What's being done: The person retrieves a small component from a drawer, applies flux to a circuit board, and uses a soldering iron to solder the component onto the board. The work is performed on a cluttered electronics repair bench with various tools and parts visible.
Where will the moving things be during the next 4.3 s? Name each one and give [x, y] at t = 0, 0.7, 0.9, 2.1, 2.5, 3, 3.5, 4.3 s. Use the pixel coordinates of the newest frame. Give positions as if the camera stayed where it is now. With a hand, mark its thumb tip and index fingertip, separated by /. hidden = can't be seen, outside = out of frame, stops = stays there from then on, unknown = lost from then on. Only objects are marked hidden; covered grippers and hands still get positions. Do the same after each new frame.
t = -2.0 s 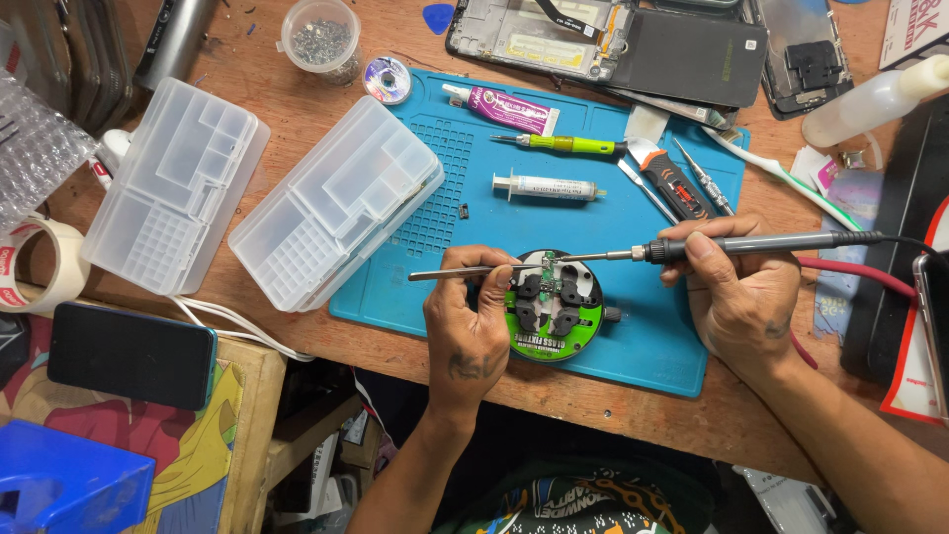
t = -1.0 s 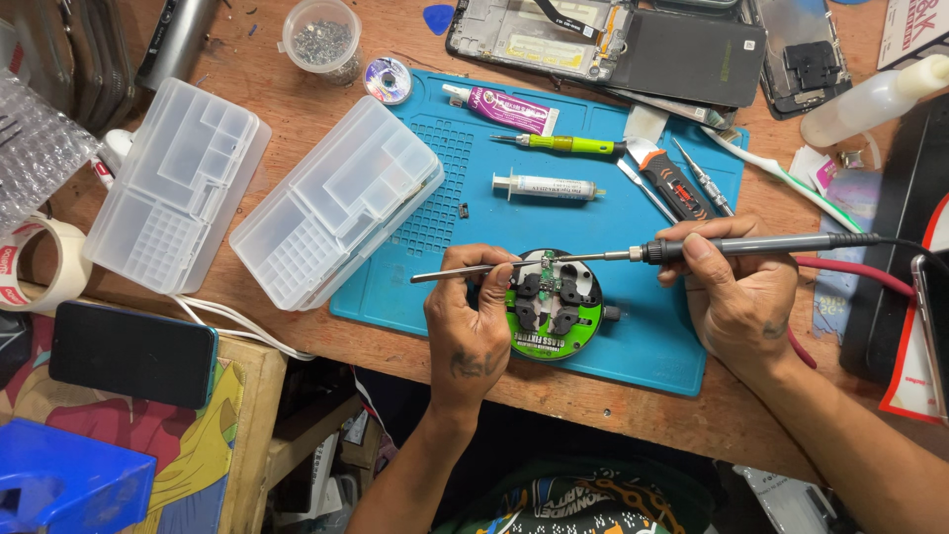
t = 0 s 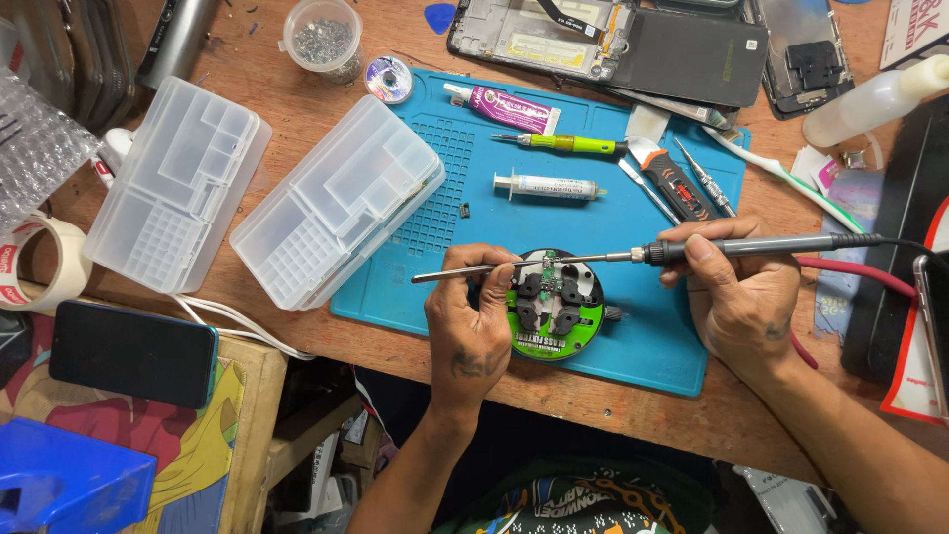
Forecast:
grey soldering iron: [737, 248] [736, 248] [740, 248] [743, 250] [739, 252] [740, 263] [765, 249] [849, 239]
metal tweezers: [474, 270] [475, 270] [474, 270] [475, 272] [474, 273] [476, 273] [475, 275] [430, 263]
left hand: [512, 265]/[510, 262] [512, 265]/[510, 262] [512, 265]/[510, 262] [515, 269]/[510, 264] [514, 268]/[509, 265] [514, 268]/[510, 265] [514, 269]/[511, 266] [445, 254]/[428, 242]
right hand: [700, 244]/[697, 237] [699, 244]/[696, 237] [702, 242]/[699, 235] [708, 245]/[704, 245] [701, 250]/[703, 241] [700, 263]/[708, 250] [729, 244]/[724, 242] [816, 228]/[812, 239]

